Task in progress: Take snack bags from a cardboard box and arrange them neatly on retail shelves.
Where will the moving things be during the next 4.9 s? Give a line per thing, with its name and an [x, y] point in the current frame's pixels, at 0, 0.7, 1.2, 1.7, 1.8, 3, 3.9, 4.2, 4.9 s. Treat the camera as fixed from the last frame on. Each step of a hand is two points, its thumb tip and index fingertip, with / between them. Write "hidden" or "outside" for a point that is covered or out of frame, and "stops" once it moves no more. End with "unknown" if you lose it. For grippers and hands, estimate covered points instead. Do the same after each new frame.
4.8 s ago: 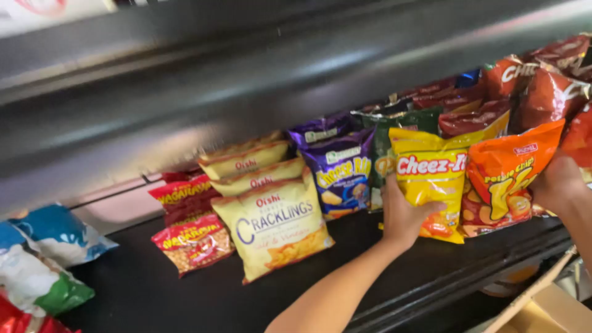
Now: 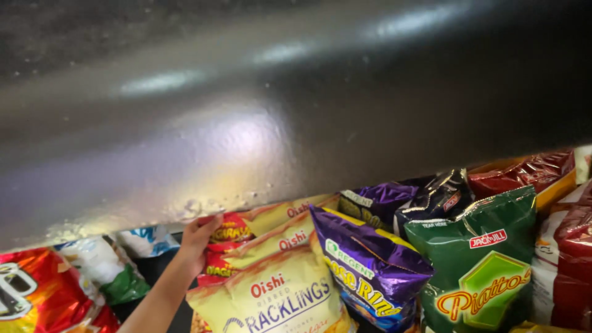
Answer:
blue Oishi snack bag: [148, 240] [148, 240] [148, 240] [59, 252] [34, 244] [100, 195] [351, 256] [439, 230] outside
red Nagaraya nut packet: [227, 231] [236, 221] [235, 221] [241, 229] stops
left hand: [219, 217]/[222, 218] [230, 209]/[232, 213] [236, 210]/[237, 210] [214, 192]/[215, 178] [211, 198]/[210, 178] [210, 178]/[169, 160] outside unknown

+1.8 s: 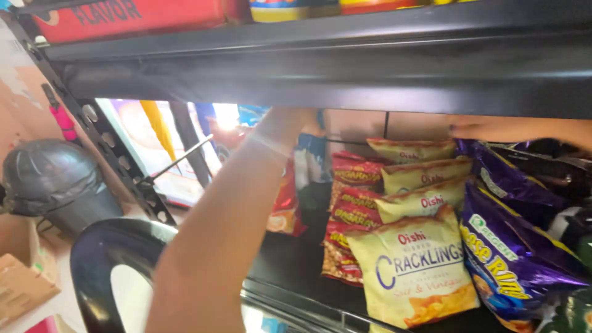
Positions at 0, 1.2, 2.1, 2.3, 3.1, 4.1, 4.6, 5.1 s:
blue Oishi snack bag: [313, 148] [299, 113] [559, 276] outside outside outside outside hidden
left hand: [325, 140]/[327, 120] [328, 120]/[290, 93] outside unknown

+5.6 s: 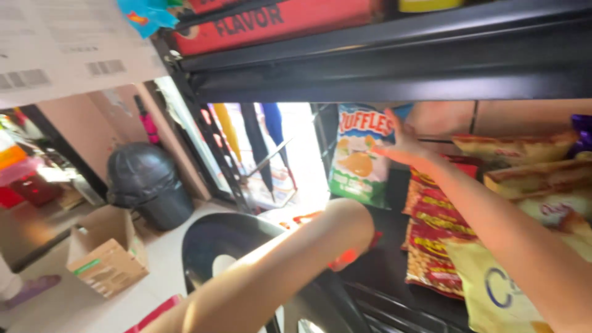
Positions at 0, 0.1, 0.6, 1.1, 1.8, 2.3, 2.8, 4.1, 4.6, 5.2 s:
Ruffles sour cream bag: [363, 153] [363, 154] [356, 153] [559, 158] outside hidden outside hidden hidden hidden
red Okeji snack bag: [328, 236] [320, 225] [306, 207] [439, 200] outside outside outside hidden hidden hidden
left hand: [362, 272]/[372, 227] [358, 256]/[363, 222] [354, 211]/[362, 197] [474, 186]/[476, 192] outside outside outside unknown
right hand: [376, 152]/[386, 122] [373, 138]/[397, 102] [372, 128]/[375, 127] outside unknown

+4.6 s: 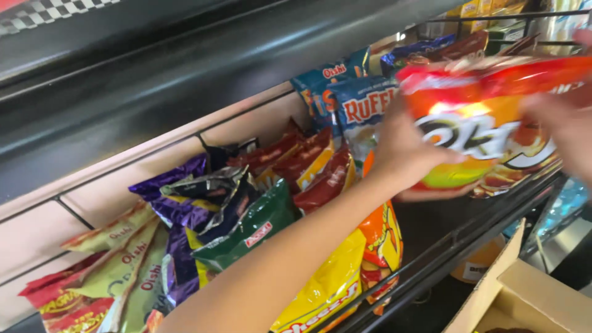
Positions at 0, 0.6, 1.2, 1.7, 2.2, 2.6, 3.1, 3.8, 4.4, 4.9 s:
blue Oishi snack bag: [333, 93] [333, 93] [349, 74] [340, 73] [328, 93] [328, 93] [328, 93] hidden hidden hidden
red Okeji snack bag: [472, 130] [387, 138] [389, 115] [384, 121] [400, 119] [394, 114] [358, 125] stops
left hand: [464, 155]/[428, 89] [377, 138]/[367, 84] [345, 73]/[342, 63] [334, 89]/[331, 78] [388, 144]/[408, 93] [366, 133]/[415, 92] [219, 169]/[217, 163] [295, 139]/[287, 121] [284, 164]/[279, 143] [279, 193]/[276, 171]
right hand: [510, 96]/[591, 4] [387, 197]/[400, 131] [391, 179]/[402, 116] [396, 180]/[392, 125] [396, 180]/[400, 120] [395, 178]/[395, 120] [331, 135]/[331, 122] [307, 154]/[309, 150] [318, 155]/[319, 151] [320, 155]/[318, 152]

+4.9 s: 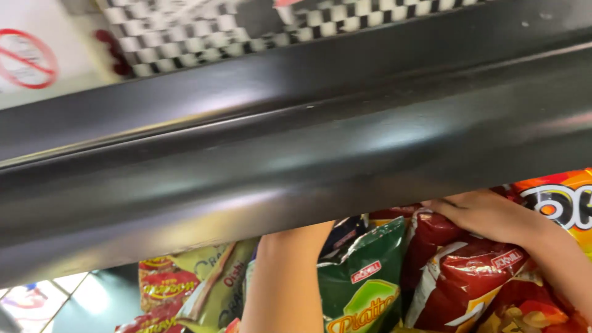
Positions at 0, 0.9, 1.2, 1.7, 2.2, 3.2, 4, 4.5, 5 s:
dark red Nova bag: [467, 285] [467, 285] [467, 285] [467, 285] [467, 285] [467, 285] [467, 285] [467, 285] [457, 268]
left hand: [369, 231]/[371, 206] [368, 242]/[375, 219] [364, 244]/[372, 223] [364, 246]/[374, 226] [359, 261]/[369, 243] [408, 200]/[418, 190] [434, 239]/[443, 213] [402, 170]/[409, 143] [445, 246]/[450, 227]
right hand: [432, 206]/[427, 199] [406, 201]/[402, 194] [407, 200]/[410, 197] [413, 203]/[411, 199] [414, 207]/[414, 200] [425, 211]/[437, 208] [498, 199]/[486, 192] outside outside/[551, 303]

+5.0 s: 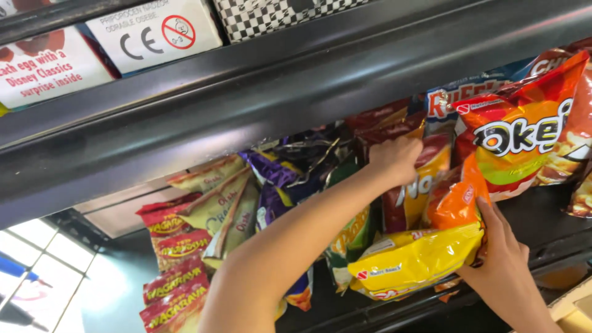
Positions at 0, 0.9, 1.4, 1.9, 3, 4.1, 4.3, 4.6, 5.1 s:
yellow Cheez-It bag: [416, 262] [398, 261] [381, 249] [378, 253] [442, 214] [462, 199] [455, 210] [443, 210] [443, 210]
orange Vcut chip bag: [460, 208] [432, 189] [442, 213] [442, 213] [551, 180] [545, 185] [526, 191] [501, 227] hidden
red Okeji snack bag: [518, 134] [518, 134] [501, 127] [499, 123] [479, 124] stops
green Piattos bag: [350, 227] [350, 227] [350, 227] [350, 227] [350, 227] [350, 227] [350, 227] [324, 235] [350, 222]
dark red Nova bag: [416, 185] [404, 160] stops
left hand: [408, 174]/[411, 159] [475, 262]/[471, 205] [376, 229]/[388, 185] [400, 237]/[397, 158] [459, 210]/[477, 162] [476, 256]/[495, 213] [452, 228]/[463, 187] [343, 214]/[332, 167] [336, 136]/[339, 134]
right hand: [453, 258]/[482, 198] [420, 220]/[421, 182] [467, 187]/[508, 117] [475, 172]/[497, 108] [572, 166]/outside [495, 205]/[512, 166] [498, 208]/[511, 176] [392, 218]/[396, 182] [354, 144]/[350, 141]

